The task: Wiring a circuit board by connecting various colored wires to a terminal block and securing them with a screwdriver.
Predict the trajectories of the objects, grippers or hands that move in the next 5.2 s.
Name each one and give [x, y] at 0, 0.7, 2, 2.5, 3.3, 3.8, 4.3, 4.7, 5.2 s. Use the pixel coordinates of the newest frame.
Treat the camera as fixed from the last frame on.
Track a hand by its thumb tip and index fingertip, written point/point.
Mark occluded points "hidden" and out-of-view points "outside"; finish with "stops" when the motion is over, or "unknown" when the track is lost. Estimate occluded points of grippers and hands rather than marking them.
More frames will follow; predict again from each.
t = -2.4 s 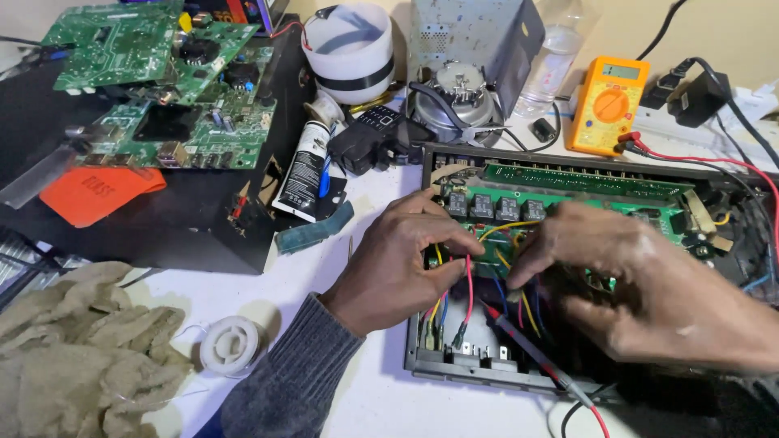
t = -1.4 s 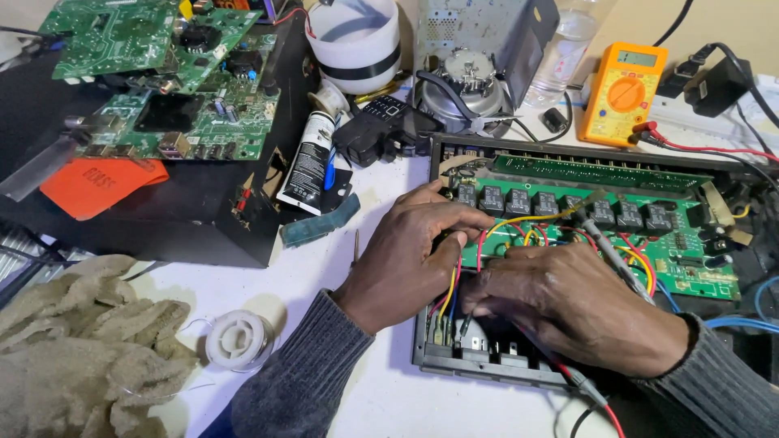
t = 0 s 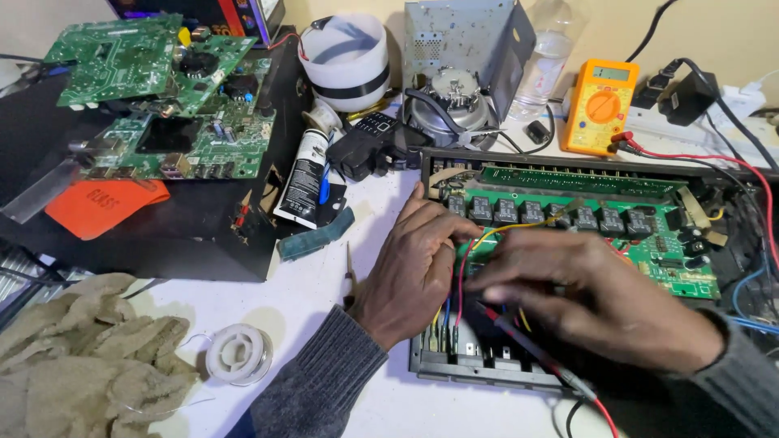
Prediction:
yellow wire with spade connector: [514, 226] [511, 233] [485, 248] [484, 254] [483, 252] [477, 280] [470, 308] stops
left hand: [444, 246]/[477, 242] [471, 258]/[484, 240] [445, 244]/[479, 235] [454, 248]/[481, 237] [456, 247]/[480, 238] [443, 248]/[477, 240] [480, 256]/[484, 238] [492, 294]/[490, 242] [469, 287]/[497, 248]
right hand: [494, 297]/[474, 295] [551, 238]/[549, 233] [495, 305]/[470, 321] [505, 317]/[464, 328] [495, 316]/[466, 329] [467, 327]/[460, 343] [586, 269]/[518, 268] [585, 298]/[529, 314] [493, 281]/[511, 302]

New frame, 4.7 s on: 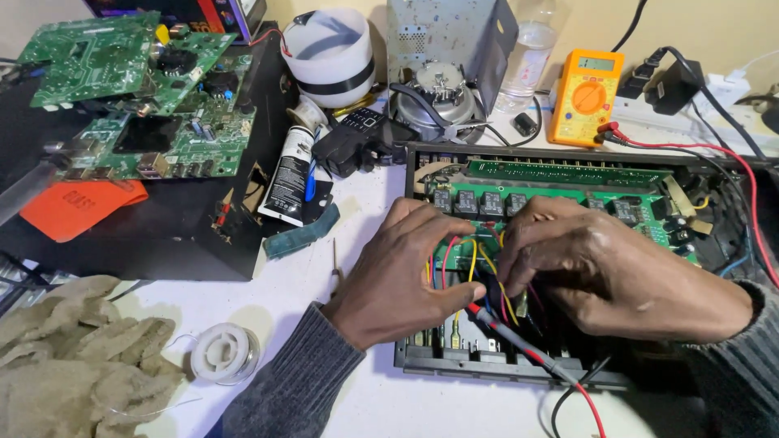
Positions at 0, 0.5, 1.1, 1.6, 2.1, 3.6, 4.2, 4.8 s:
blue wire with spade connector: [489, 304] [481, 288] [474, 272] [485, 299] hidden hidden hidden [473, 301]
left hand: [475, 286]/[473, 234] [452, 279]/[480, 240] [474, 273]/[484, 245] [461, 272]/[461, 264] [453, 264]/[471, 253] [449, 265]/[470, 250] [459, 249]/[468, 251] [455, 230]/[467, 223]
right hand: [565, 287]/[510, 304] [477, 272]/[496, 293] [479, 285]/[504, 300] [501, 309]/[490, 304] [493, 306]/[467, 326] [497, 309]/[474, 318] [472, 307]/[462, 321] [514, 286]/[487, 262]

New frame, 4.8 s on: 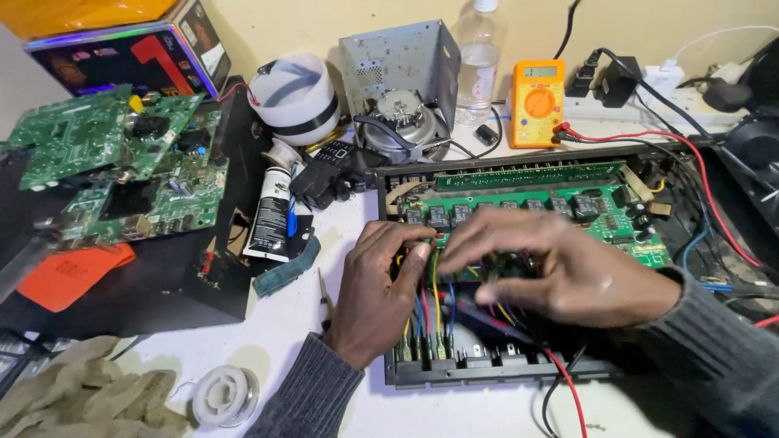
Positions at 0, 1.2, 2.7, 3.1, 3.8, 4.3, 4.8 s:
red and grey multimeter probe: [505, 328] [604, 187] [594, 207] stops
yellow wire with spade connector: hidden [488, 288] [467, 298] [458, 302] [458, 297] [466, 297] [454, 256]
blue wire with spade connector: hidden hidden [485, 300] [485, 300] [485, 300] [487, 310] [480, 329]
left hand: [422, 246]/[434, 238] [456, 296]/[459, 270] [452, 274]/[462, 271] [444, 278]/[457, 282] [437, 273]/[461, 275] [448, 272]/[456, 273] [444, 254]/[449, 252]
right hand: [474, 293]/[448, 274] [631, 224]/[620, 213] [507, 269]/[480, 266] [513, 288]/[501, 279] [481, 300]/[505, 292] [485, 308]/[480, 306] [497, 315]/[465, 327]

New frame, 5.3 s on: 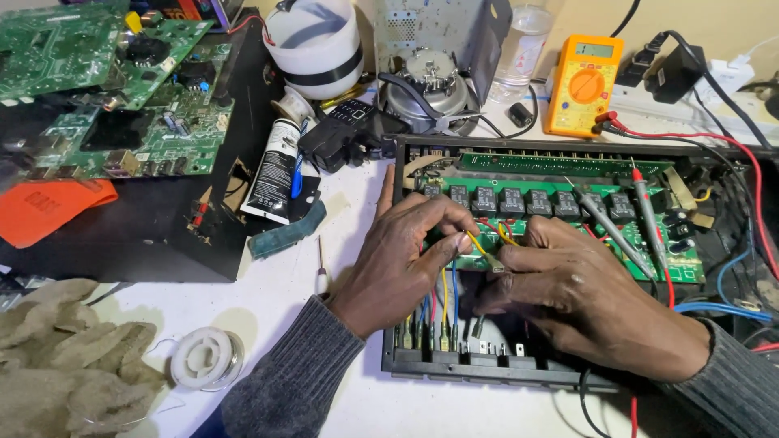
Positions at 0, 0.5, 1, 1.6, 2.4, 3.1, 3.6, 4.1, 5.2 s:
yellow wire with spade connector: [477, 245] [475, 242] [478, 243] [479, 241] [475, 287] [475, 287] [475, 287] [476, 290] [440, 237]
blue wire with spade connector: [478, 324] [481, 319] [470, 325] [464, 330] [464, 316] stops
red wire with spade connector: [511, 265] [511, 265] [511, 265] [511, 265] [511, 265] [511, 265] [507, 276] [496, 257] [487, 236]
left hand: [466, 238]/[469, 240] [463, 235]/[471, 235] [466, 236]/[472, 235] [467, 234]/[473, 234] [485, 277]/[473, 263] [465, 276]/[470, 252] [468, 277]/[491, 247] [468, 267]/[476, 272] [463, 237]/[472, 239]
right hand: [524, 296]/[477, 309] [533, 304]/[473, 311] [525, 301]/[466, 310] [492, 302]/[458, 317] [539, 300]/[516, 300] [550, 277]/[539, 281] [541, 304]/[512, 290] [579, 327]/[501, 316] [481, 315]/[468, 317]

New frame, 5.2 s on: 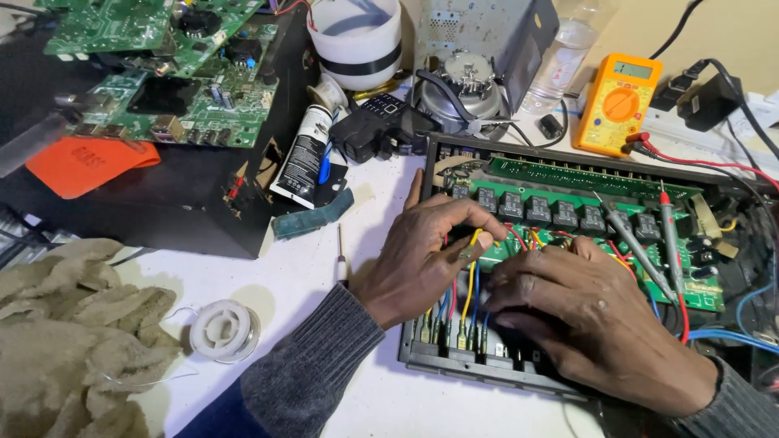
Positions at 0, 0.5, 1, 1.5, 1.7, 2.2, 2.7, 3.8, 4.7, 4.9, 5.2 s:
yellow wire with spade connector: [476, 235] [479, 231] [477, 234] [476, 233] [476, 232] [475, 235] [477, 236] [497, 281] [497, 290] stops
blue wire with spade connector: [486, 319] [485, 307] [485, 295] [496, 284] [507, 291] [531, 307] [533, 317] [527, 302] stops
red wire with spade connector: [520, 240] [522, 242] [517, 237] [517, 237] [517, 237] [517, 237] [517, 237] [517, 237] [519, 237] [521, 237] [536, 264]
left hand: [497, 238]/[500, 242] [490, 236]/[505, 238] [484, 242]/[504, 240] [490, 237]/[503, 237] [487, 238]/[502, 238] [493, 238]/[501, 239] [490, 237]/[504, 237] [463, 271]/[506, 256] [486, 272]/[517, 259] [487, 271]/[516, 262] [489, 260]/[543, 224]
right hand: [504, 318]/[489, 319] [538, 328]/[486, 307] [523, 307]/[496, 293] [528, 303]/[493, 277] [493, 308]/[503, 298] [519, 328]/[530, 303] [502, 307]/[511, 304] [533, 297]/[513, 302] [531, 299]/[531, 272] [548, 295]/[535, 273] [541, 277]/[559, 252]

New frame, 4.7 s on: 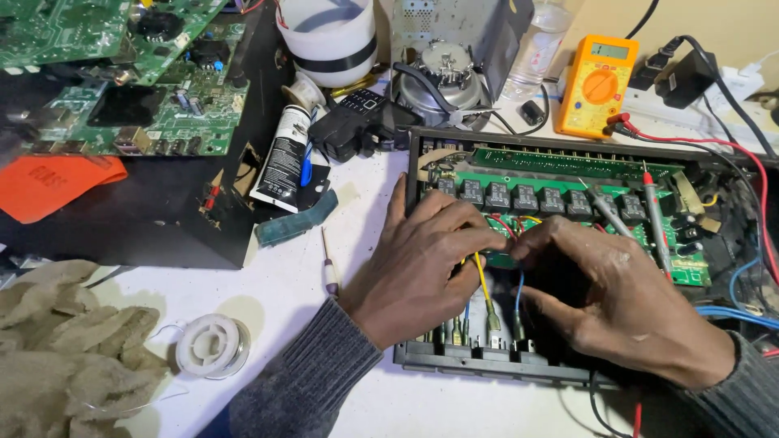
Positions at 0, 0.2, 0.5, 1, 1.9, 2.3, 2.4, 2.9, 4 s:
yellow wire with spade connector: [483, 282] [483, 282] [483, 282] [482, 268] [461, 232] [463, 239] [463, 236] [467, 247] [466, 245]
red wire with spade connector: [505, 227] [506, 228] [523, 254] [501, 281] [482, 304] [489, 317] [489, 309] [492, 316] [480, 320]
left hand: [474, 265]/[504, 250] [475, 264]/[503, 253] [477, 253]/[528, 213] [496, 245]/[516, 232] [494, 225]/[507, 225] [493, 233]/[506, 228] [490, 234]/[507, 228] [492, 236]/[503, 225] [482, 236]/[504, 228]
right hand: [521, 289]/[519, 262] [538, 284]/[523, 262] [530, 266]/[546, 240] [519, 293]/[491, 282] [547, 293]/[485, 303] [498, 312]/[485, 317] [496, 312]/[485, 317] [493, 312]/[491, 319] [484, 305]/[478, 318]

